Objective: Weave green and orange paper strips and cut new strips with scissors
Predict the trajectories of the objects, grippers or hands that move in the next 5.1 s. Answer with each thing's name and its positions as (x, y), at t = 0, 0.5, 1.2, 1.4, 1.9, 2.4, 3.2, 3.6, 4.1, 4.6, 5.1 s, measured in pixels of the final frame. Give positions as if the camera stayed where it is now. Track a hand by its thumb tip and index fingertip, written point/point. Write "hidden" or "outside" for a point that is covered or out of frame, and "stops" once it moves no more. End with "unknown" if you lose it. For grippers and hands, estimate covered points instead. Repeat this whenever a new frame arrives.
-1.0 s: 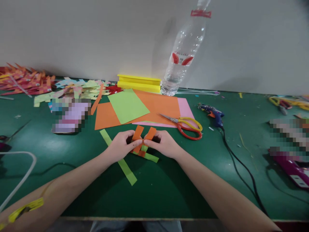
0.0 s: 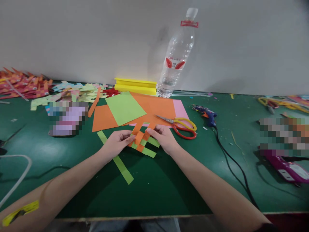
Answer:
woven orange and green paper strips: (141, 139) (141, 138) (140, 139) (141, 139) (140, 137) (140, 138) (139, 136) (137, 133) (134, 129) (128, 122) (131, 125)
scissors with red and yellow handles: (174, 123) (174, 123) (174, 123) (174, 123) (174, 123) (174, 123) (174, 123) (174, 123) (173, 123) (176, 114) (166, 121)
left hand: (136, 137)/(140, 135) (137, 137)/(140, 138) (136, 138)/(139, 137) (136, 138)/(140, 137) (135, 137)/(138, 137) (135, 138)/(137, 140) (134, 135)/(137, 134) (132, 132)/(135, 128) (128, 129)/(131, 123) (123, 123)/(120, 120) (125, 125)/(124, 122)
right hand: (147, 129)/(146, 132) (148, 128)/(147, 134) (146, 130)/(150, 138) (146, 130)/(150, 138) (145, 132)/(148, 137) (145, 133)/(148, 138) (158, 121)/(153, 123) (178, 121)/(177, 118) (178, 128)/(176, 121) (178, 122)/(181, 114) (169, 129)/(171, 117)

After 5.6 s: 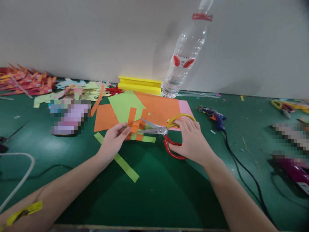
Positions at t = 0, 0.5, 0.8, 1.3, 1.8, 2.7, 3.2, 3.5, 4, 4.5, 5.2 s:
woven orange and green paper strips: (136, 129) (143, 136) (143, 136) (141, 132) (139, 131) (139, 132) (143, 138) stops
scissors with red and yellow handles: (166, 131) (164, 132) (164, 131) (167, 128) (180, 122) (162, 133) stops
left hand: (131, 129)/(132, 125) (137, 135)/(140, 131) (138, 136)/(140, 132) (135, 133)/(136, 130) (134, 131)/(135, 128) (133, 133)/(133, 129) (140, 139)/(143, 135) (140, 138)/(144, 135) (140, 139)/(143, 133) (139, 139)/(143, 134) (138, 137)/(141, 136)
right hand: (170, 140)/(172, 126) (168, 141)/(170, 127) (168, 140)/(168, 127) (171, 135)/(172, 126) (177, 128)/(173, 125) (165, 143)/(167, 128) (164, 144)/(167, 129) (164, 143)/(165, 129) (165, 143)/(165, 129) (165, 143)/(165, 129) (164, 145)/(166, 128)

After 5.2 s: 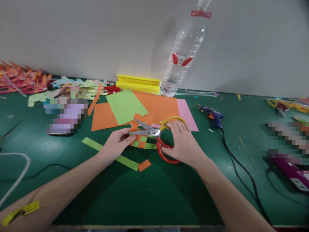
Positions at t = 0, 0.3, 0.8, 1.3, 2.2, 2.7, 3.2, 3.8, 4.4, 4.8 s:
woven orange and green paper strips: (140, 137) (136, 134) (139, 137) (139, 138) (137, 137) (134, 133) (138, 138) stops
left hand: (137, 136)/(140, 135) (132, 133)/(136, 130) (134, 134)/(138, 131) (136, 135)/(140, 131) (133, 136)/(137, 132) (132, 130)/(133, 131) (136, 135)/(140, 132) (134, 135)/(138, 133) stops

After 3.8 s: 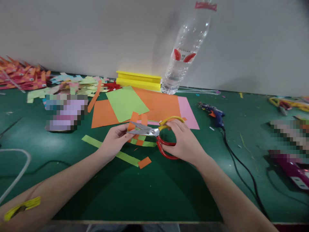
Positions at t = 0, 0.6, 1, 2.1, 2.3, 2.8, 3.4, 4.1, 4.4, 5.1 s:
woven orange and green paper strips: (138, 135) (139, 137) (139, 137) (135, 131) (136, 132) (138, 134) (138, 134) (136, 130) (136, 129) (140, 138)
scissors with red and yellow handles: (158, 133) (158, 134) (158, 134) (160, 130) (160, 130) (159, 130) (159, 131) (171, 119) (176, 115) (173, 121)
left hand: (134, 132)/(139, 130) (136, 134)/(140, 132) (135, 134)/(139, 132) (133, 129)/(135, 127) (132, 129)/(134, 127) (134, 131)/(136, 128) (135, 132)/(137, 129) (133, 128)/(134, 125) (133, 129)/(134, 124) (138, 137)/(140, 139)
right hand: (164, 142)/(164, 127) (163, 143)/(163, 128) (163, 143)/(163, 128) (165, 139)/(165, 125) (167, 139)/(165, 124) (166, 139)/(164, 126) (166, 139)/(163, 127) (173, 128)/(175, 119) (177, 125)/(179, 114) (170, 132)/(176, 118)

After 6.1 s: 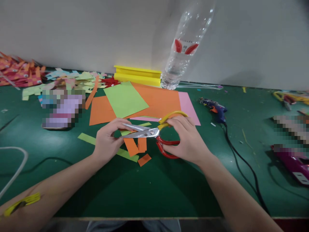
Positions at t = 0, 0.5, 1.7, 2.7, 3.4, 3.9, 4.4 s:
woven orange and green paper strips: (135, 137) (136, 138) (136, 137) (122, 142) (143, 137) (145, 137) (139, 136)
scissors with red and yellow handles: (158, 133) (158, 134) (175, 117) (171, 118) (172, 120) stops
left hand: (130, 133)/(131, 131) (134, 135)/(133, 136) (134, 130)/(135, 121) (135, 127)/(137, 132) (144, 140)/(148, 138) (145, 150)/(152, 136) (144, 142)/(144, 137)
right hand: (163, 140)/(163, 125) (165, 141)/(162, 127) (169, 131)/(175, 113) (171, 125)/(177, 116) (157, 139)/(156, 138) (156, 141)/(155, 141) (161, 134)/(156, 133)

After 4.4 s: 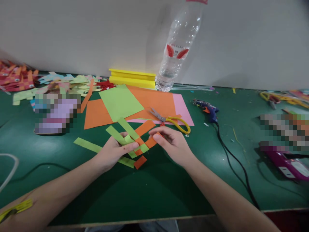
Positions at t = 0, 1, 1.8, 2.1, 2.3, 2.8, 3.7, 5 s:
woven orange and green paper strips: (134, 139) (123, 129) (110, 122) (109, 120) (108, 120) (106, 118) (111, 125) (111, 124)
scissors with red and yellow handles: (166, 121) (165, 121) (179, 118) (166, 124) (160, 127) (162, 126) (156, 131) (158, 131)
left hand: (139, 144)/(139, 138) (128, 131)/(122, 129) (117, 122)/(114, 121) (115, 120)/(112, 117) (114, 120)/(111, 119) (110, 118)/(108, 121) (121, 126)/(120, 124) (120, 126)/(119, 125)
right hand: (154, 136)/(150, 135) (170, 130)/(174, 125) (167, 130)/(173, 128) (164, 131)/(168, 124) (160, 135)/(162, 128) (161, 131)/(164, 127) (154, 137)/(161, 128) (158, 137)/(162, 128)

